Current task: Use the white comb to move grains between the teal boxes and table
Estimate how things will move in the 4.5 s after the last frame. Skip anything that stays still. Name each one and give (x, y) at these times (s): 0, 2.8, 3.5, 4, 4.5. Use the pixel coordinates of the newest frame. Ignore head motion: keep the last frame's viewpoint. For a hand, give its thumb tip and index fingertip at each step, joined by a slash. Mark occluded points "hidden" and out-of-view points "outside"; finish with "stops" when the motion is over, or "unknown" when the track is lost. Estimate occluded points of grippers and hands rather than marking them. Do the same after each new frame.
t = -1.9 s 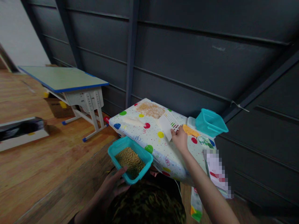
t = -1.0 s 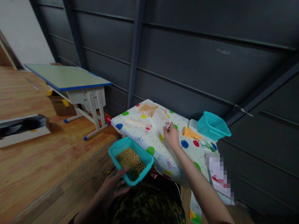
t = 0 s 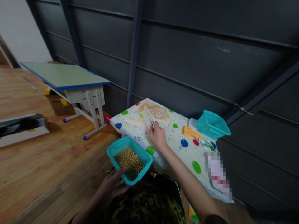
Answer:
white slotted comb: (149, 118) (179, 122) (176, 120) (173, 123) (173, 122)
left hand: (127, 167)/(125, 166) (120, 169)/(118, 166) (120, 171)/(117, 168) unknown
right hand: (151, 127)/(151, 126) (185, 128)/(186, 130) (182, 126)/(185, 128) (180, 129)/(183, 131) (180, 128)/(183, 131)

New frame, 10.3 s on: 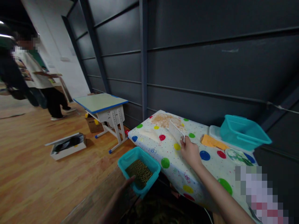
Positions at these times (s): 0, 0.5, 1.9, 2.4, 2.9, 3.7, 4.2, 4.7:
white slotted comb: (176, 133) (162, 130) (167, 133) (163, 133) (198, 153) (205, 166) (200, 164) (197, 163)
teal box with yellow beans: hidden (138, 170) hidden (120, 165) (140, 142) (192, 117) (196, 122) (196, 122)
right hand: (182, 142)/(181, 141) (167, 139)/(165, 137) (169, 143)/(168, 141) (167, 143)/(165, 142) (213, 162)/(212, 162) (233, 179)/(225, 179) (228, 170)/(216, 173) (226, 168)/(214, 172)

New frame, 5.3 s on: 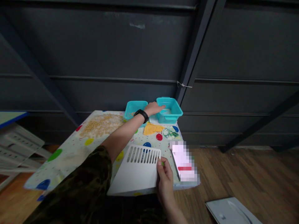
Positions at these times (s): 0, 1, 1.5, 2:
white slotted comb: (138, 169) (146, 170) (134, 156) (120, 158)
teal box with white grains: (169, 110) (95, 182) outside outside
right hand: (159, 159)/(154, 162) (161, 162)/(159, 162) (144, 159)/(149, 155) (126, 158)/(135, 151)

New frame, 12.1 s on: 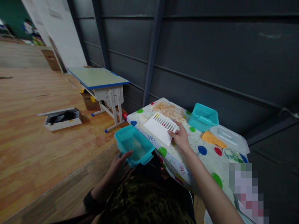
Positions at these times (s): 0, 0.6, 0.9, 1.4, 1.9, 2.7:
white slotted comb: (161, 128) (158, 129) (158, 129) (158, 130) (155, 129) (157, 123)
right hand: (168, 131)/(173, 122) (165, 131)/(169, 123) (165, 131)/(170, 123) (163, 133)/(168, 125) (163, 132)/(167, 124) (163, 126)/(166, 118)

